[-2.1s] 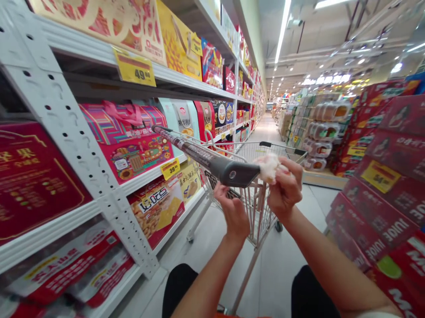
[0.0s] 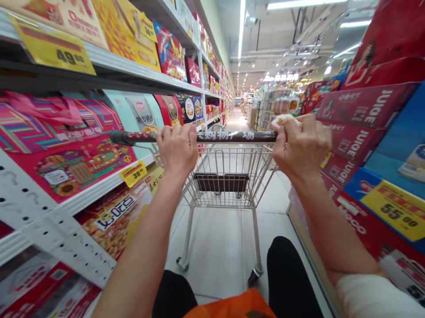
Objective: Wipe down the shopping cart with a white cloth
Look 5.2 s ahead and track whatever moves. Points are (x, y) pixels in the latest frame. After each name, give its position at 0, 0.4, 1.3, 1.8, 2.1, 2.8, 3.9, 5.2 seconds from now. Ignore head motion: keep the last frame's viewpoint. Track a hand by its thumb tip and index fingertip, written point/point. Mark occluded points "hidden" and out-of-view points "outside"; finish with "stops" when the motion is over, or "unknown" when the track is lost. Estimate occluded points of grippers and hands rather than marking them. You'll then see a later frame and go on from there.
metal shopping cart: (222, 172) (232, 165) (235, 167) (232, 163) (231, 165) (234, 158) (235, 152) (235, 157)
white cloth: (284, 123) (236, 122) (273, 139) (264, 134) (286, 118) (252, 122) (275, 116) (225, 122)
left hand: (193, 128)/(194, 136) (226, 129)/(221, 136) (232, 127)/(225, 135) (230, 128)/(224, 133) (232, 130)/(226, 131) (186, 122)/(174, 139) (195, 119)/(184, 137) (202, 121)/(190, 138)
right hand: (278, 129)/(278, 128) (232, 138)/(229, 126) (268, 146)/(267, 138) (256, 144)/(255, 137) (289, 127)/(285, 123) (256, 130)/(250, 126) (273, 118)/(268, 117) (222, 135)/(217, 125)

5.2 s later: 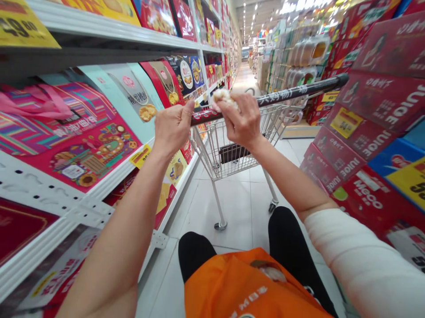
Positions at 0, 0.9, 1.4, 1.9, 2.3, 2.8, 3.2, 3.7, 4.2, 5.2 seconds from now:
metal shopping cart: (238, 144) (244, 146) (242, 143) (240, 143) (239, 144) (234, 147) (228, 148) (227, 146) (227, 148) (228, 152)
white cloth: (222, 99) (212, 133) (198, 140) (196, 144) (200, 149) (214, 138) (227, 132) (223, 133) (228, 131) (223, 140)
left hand: (192, 103)/(183, 127) (201, 157)/(190, 151) (195, 148)/(189, 141) unknown
right hand: (221, 117)/(214, 104) (215, 144)/(206, 139) (204, 148)/(195, 144) (201, 153)/(193, 149) (207, 157)/(198, 153) (216, 145)/(207, 139) (229, 136)/(221, 127) (224, 137)/(217, 126) (233, 131)/(226, 128) (227, 140)/(222, 141)

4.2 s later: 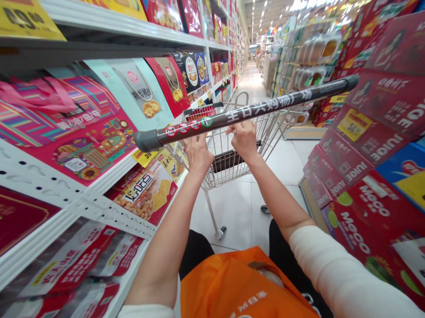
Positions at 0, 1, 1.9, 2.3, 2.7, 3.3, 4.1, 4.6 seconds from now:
white cloth: (231, 129) (225, 138) (256, 130) (267, 131) (283, 124) (283, 129) (293, 130) (280, 140)
left hand: (204, 149)/(208, 131) (206, 156)/(204, 138) (224, 148)/(220, 131) (223, 150)/(219, 130) (223, 150)/(217, 130) (222, 150)/(216, 133) (222, 150)/(218, 138) (222, 150)/(218, 138)
right hand: (236, 129)/(229, 126) (229, 138)/(224, 139) (257, 133)/(250, 127) (264, 137)/(261, 125) (277, 128)/(275, 118) (283, 131)/(278, 125) (292, 131)/(292, 126) (275, 143)/(272, 135)

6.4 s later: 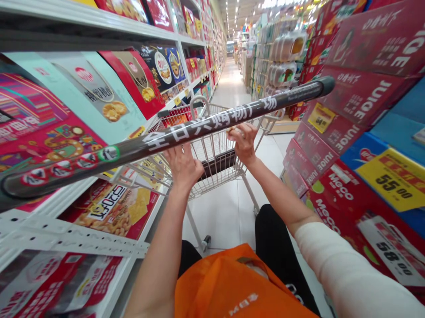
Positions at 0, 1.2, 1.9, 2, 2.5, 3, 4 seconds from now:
metal shopping cart: (211, 150) (203, 154) (200, 154) (198, 153) (202, 156) (202, 155) (192, 159)
white cloth: (233, 133) (218, 158) (204, 154) (200, 150) (192, 152) (183, 156) (165, 169)
left hand: (195, 161)/(190, 137) (194, 163)/(190, 142) (192, 164)/(190, 142) (190, 167)/(185, 145) (174, 180)/(160, 162) (178, 178)/(156, 159) (165, 189)/(154, 176)
right hand: (234, 138)/(229, 136) (221, 155)/(216, 159) (209, 159)/(201, 158) (205, 155)/(197, 150) (194, 160)/(187, 153) (185, 165)/(178, 159) (171, 177)/(158, 172)

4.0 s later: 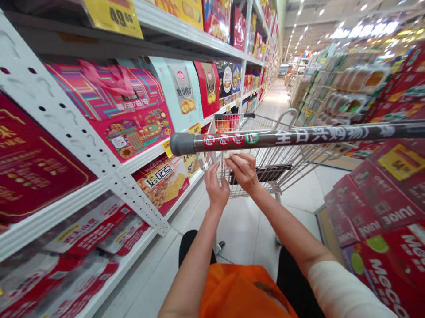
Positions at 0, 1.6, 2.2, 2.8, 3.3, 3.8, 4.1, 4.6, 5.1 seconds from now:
metal shopping cart: (256, 159) (256, 165) (259, 172) (261, 169) (262, 166) (262, 162) (254, 162) stops
white cloth: (228, 160) (207, 180) (221, 197) (226, 196) (233, 193) (240, 189) (242, 184) (250, 183) (258, 179)
left hand: (223, 177)/(219, 163) (197, 177)/(207, 170) (206, 192)/(206, 184) (210, 191)/(211, 185) (228, 188)/(229, 180) (236, 182)/(229, 169) (238, 179)/(227, 173) (237, 180)/(226, 174) (237, 180)/(224, 171)
right hand: (230, 169)/(223, 161) (211, 192)/(205, 187) (222, 203)/(217, 199) (227, 202)/(222, 199) (234, 200)/(229, 196) (239, 197)/(233, 195) (242, 191)/(238, 189) (250, 190)/(246, 186) (256, 187)/(253, 184)

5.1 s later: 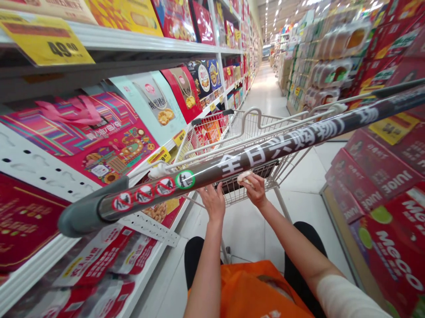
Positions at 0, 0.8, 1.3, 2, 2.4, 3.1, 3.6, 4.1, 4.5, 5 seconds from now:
metal shopping cart: (236, 163) (236, 160) (236, 162) (240, 159) stops
white cloth: (244, 178) (255, 175) (267, 170) (273, 169) (280, 163) (283, 170) (291, 165) (284, 167) (286, 166) (277, 169)
right hand: (244, 186)/(239, 184) (256, 182)/(251, 181) (266, 176)/(261, 175) (273, 172)/(268, 171) (280, 168)/(276, 167) (282, 171)/(278, 170) (292, 167)/(287, 165) (284, 169)/(280, 166) (285, 169)/(281, 165) (279, 174)/(274, 171)

